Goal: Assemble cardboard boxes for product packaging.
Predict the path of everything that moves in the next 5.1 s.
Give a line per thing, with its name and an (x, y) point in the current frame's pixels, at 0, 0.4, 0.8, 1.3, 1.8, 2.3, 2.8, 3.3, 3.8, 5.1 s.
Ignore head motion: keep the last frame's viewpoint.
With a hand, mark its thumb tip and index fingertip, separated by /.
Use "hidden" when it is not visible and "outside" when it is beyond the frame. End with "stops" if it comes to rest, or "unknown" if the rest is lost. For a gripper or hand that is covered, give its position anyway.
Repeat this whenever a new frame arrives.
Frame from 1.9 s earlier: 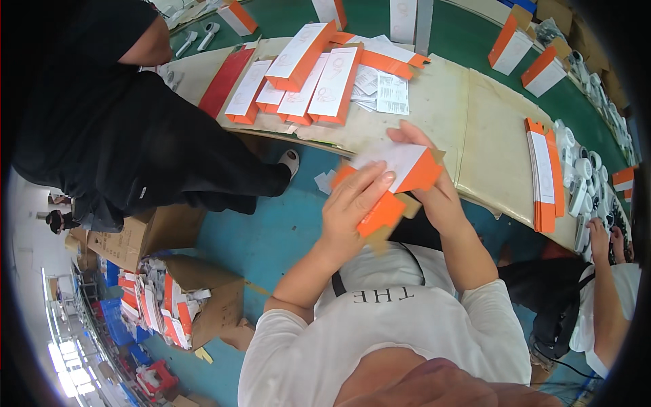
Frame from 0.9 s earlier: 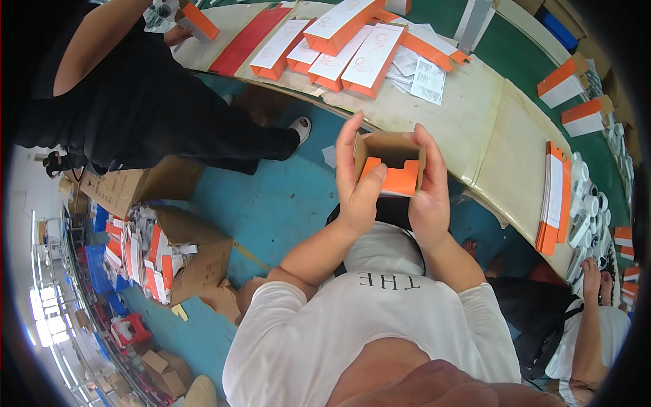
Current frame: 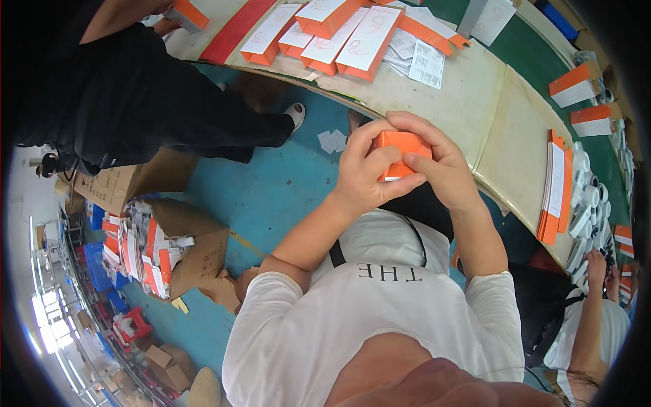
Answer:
orange and white cardboard box: (401, 155) (366, 144) (359, 156) (374, 141) (382, 122) (248, 69) (286, 18) stops
orange and white cardboard box: (554, 185) (554, 185) (554, 185) (554, 185) (554, 185) (554, 185) (560, 186) (435, 124) (405, 145) (413, 172)
left hand: (420, 180)/(401, 148) (371, 146)/(343, 107) (315, 127)/(335, 120) (328, 134)/(346, 130) (337, 148)/(320, 131) (260, 110)/(224, 101) (269, 49)/(251, 39) (424, 140)/(425, 120) (400, 170)/(420, 152) (387, 199)/(390, 153)
right hand: (411, 155)/(398, 122) (428, 102)/(404, 80) (443, 82)/(439, 71) (406, 154)/(400, 141) (401, 148)/(397, 127) (451, 111)/(456, 81) (552, 198)/(561, 189) (455, 166)/(474, 135) (430, 140)/(425, 108) (438, 168)/(421, 119)

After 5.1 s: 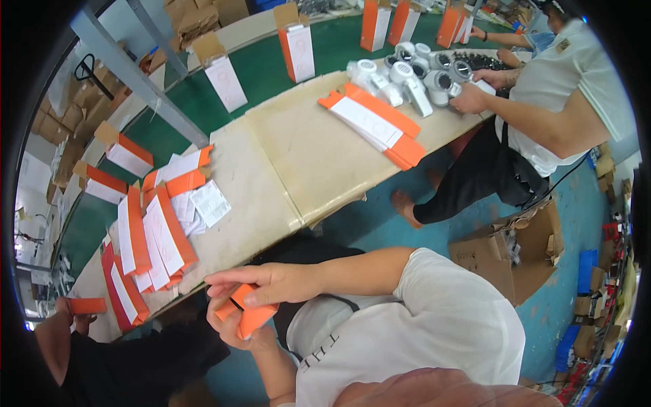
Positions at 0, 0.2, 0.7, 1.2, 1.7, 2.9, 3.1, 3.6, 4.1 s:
orange and white cardboard box: (247, 310) (255, 300) (267, 290) (222, 295) (243, 307) (212, 323) (203, 306) (130, 305) (122, 326)
orange and white cardboard box: (368, 125) (368, 125) (368, 125) (368, 125) (368, 125) (368, 125) (368, 125) (364, 129) (225, 245)
left hand: (253, 342)/(229, 315) (266, 313)/(236, 296) (282, 300)/(260, 290) (267, 287)/(217, 281) (197, 293)/(206, 277) (244, 318)/(205, 314) (234, 315)/(194, 312) (113, 301)/(109, 306) (249, 286)/(189, 255)
right hand: (245, 300)/(211, 285) (259, 288)/(238, 294) (273, 296)/(238, 275) (254, 258)/(222, 228) (258, 286)/(233, 298) (257, 309)/(225, 303) (240, 305)/(206, 300) (375, 142)/(374, 124) (286, 232)/(269, 226)

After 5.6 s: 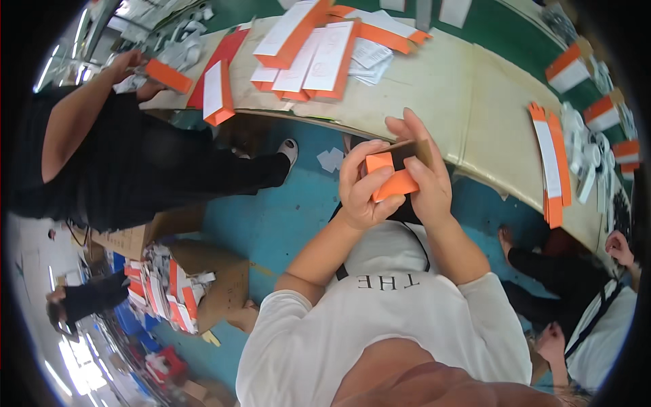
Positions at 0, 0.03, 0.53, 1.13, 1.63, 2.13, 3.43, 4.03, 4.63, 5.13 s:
orange and white cardboard box: (397, 171) (389, 171) (383, 166) (345, 168) (340, 173) (358, 152) (242, 56) stops
orange and white cardboard box: (547, 163) (547, 163) (547, 163) (547, 163) (547, 163) (547, 163) (551, 161) (384, 161) (349, 172) (350, 164)
white printed leaflet: (370, 54) (370, 54) (370, 54) (370, 54) (370, 63) (388, 144) hidden hidden hidden hidden
left hand: (405, 202)/(388, 170) (401, 198)/(383, 168) (396, 188)/(377, 159) (344, 153)/(327, 130) (307, 155)/(326, 148) (322, 152)/(340, 147) (210, 73)/(200, 72) (384, 183)/(391, 157) (384, 196)/(395, 168) (356, 167)/(326, 128)
right hand: (412, 163)/(406, 114) (409, 162)/(402, 113) (403, 168)/(389, 166) (389, 98)/(372, 86) (388, 74)/(386, 70) (416, 140)/(404, 128) (543, 174)/(555, 162) (395, 160)/(387, 108) (394, 160)/(380, 115) (378, 167)/(373, 115)

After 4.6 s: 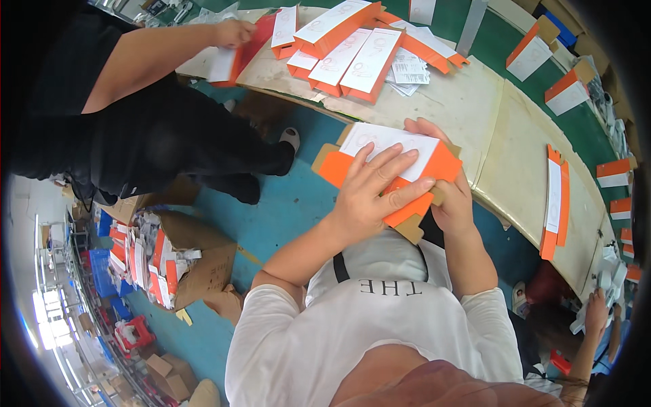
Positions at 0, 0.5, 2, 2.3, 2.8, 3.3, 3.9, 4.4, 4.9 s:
orange and white cardboard box: (392, 171) (395, 164) (397, 176) (403, 171) (364, 186) (352, 156) (379, 154) (280, 89) (278, 39)
white printed leaflet: (410, 69) (410, 69) (410, 69) (410, 69) (409, 69) (444, 98) hidden hidden hidden
left hand: (408, 202)/(428, 177) (391, 167)/(368, 122) (419, 213)/(401, 174) (421, 203)/(403, 160) (319, 132)/(339, 128) (324, 148)/(341, 142) (336, 157)/(341, 149) (285, 130)/(255, 111) (262, 53)/(244, 50)
right hand: (430, 169)/(422, 123) (413, 173)/(417, 122) (404, 177)/(391, 147) (406, 167)/(390, 134) (424, 81)/(421, 69) (455, 103)/(447, 94) (402, 175)/(385, 157) (435, 139)/(442, 100) (545, 207)/(553, 201)

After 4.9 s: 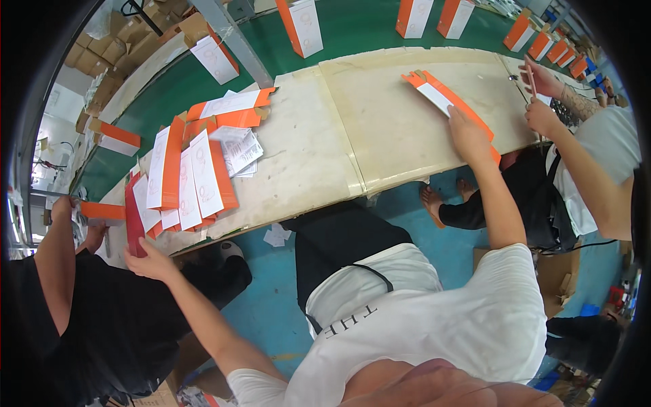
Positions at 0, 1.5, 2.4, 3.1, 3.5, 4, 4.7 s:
orange and white cardboard box: (445, 105) (299, 280) (295, 283) (279, 270) (259, 272) (295, 256) (302, 255)
white printed leaflet: hidden hidden hidden (220, 132) (246, 112) (301, 283) (322, 260)
left hand: (143, 235)/(132, 241) (328, 295)/(265, 235) (330, 268)/(301, 258) (311, 259)/(285, 253) (250, 246)/(235, 244) (252, 255)/(264, 237) (271, 251)/(284, 236)
right hand: (450, 123)/(453, 109) (334, 249)/(290, 215) (311, 247)/(287, 244) (287, 232)/(261, 220) (258, 93)/(263, 85) (336, 231)/(327, 230) (302, 171)/(299, 172)

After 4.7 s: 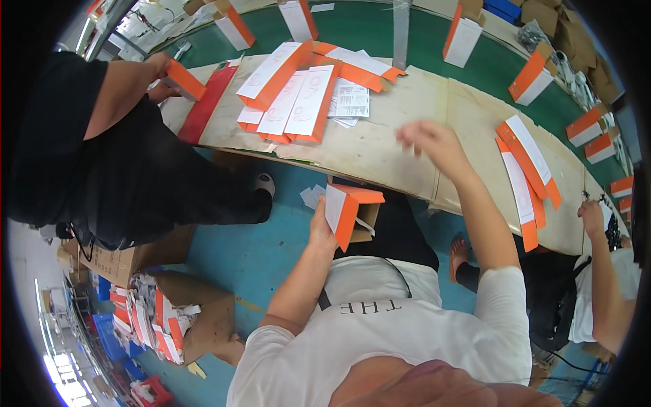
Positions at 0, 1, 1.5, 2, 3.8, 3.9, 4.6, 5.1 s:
orange and white cardboard box: (349, 212) (326, 212) (344, 211) (342, 214) (353, 211) (359, 216) (333, 171) (232, 103)
orange and white cardboard box: (527, 153) (527, 153) (527, 153) (527, 153) (527, 153) (527, 153) (527, 153) (476, 126)
white printed leaflet: (364, 226) (331, 219) (350, 219) (353, 219) hidden hidden hidden hidden
bunch of white printed leaflets: (351, 100) (351, 93) (576, 139) (564, 199) (559, 195) stops
left hand: (322, 195)/(339, 190) (317, 196)/(329, 190) (330, 199)/(339, 196) (332, 195)/(345, 191) (326, 196)/(344, 191) (324, 196)/(342, 191) (339, 219)/(312, 190) (234, 116)/(216, 108)
right hand: (404, 142)/(398, 143) (361, 93)/(366, 83) (565, 145)/(567, 148) (565, 207)/(568, 214) (379, 237)/(365, 220) (377, 238)/(362, 225) (346, 179)/(346, 173) (476, 120)/(503, 101)

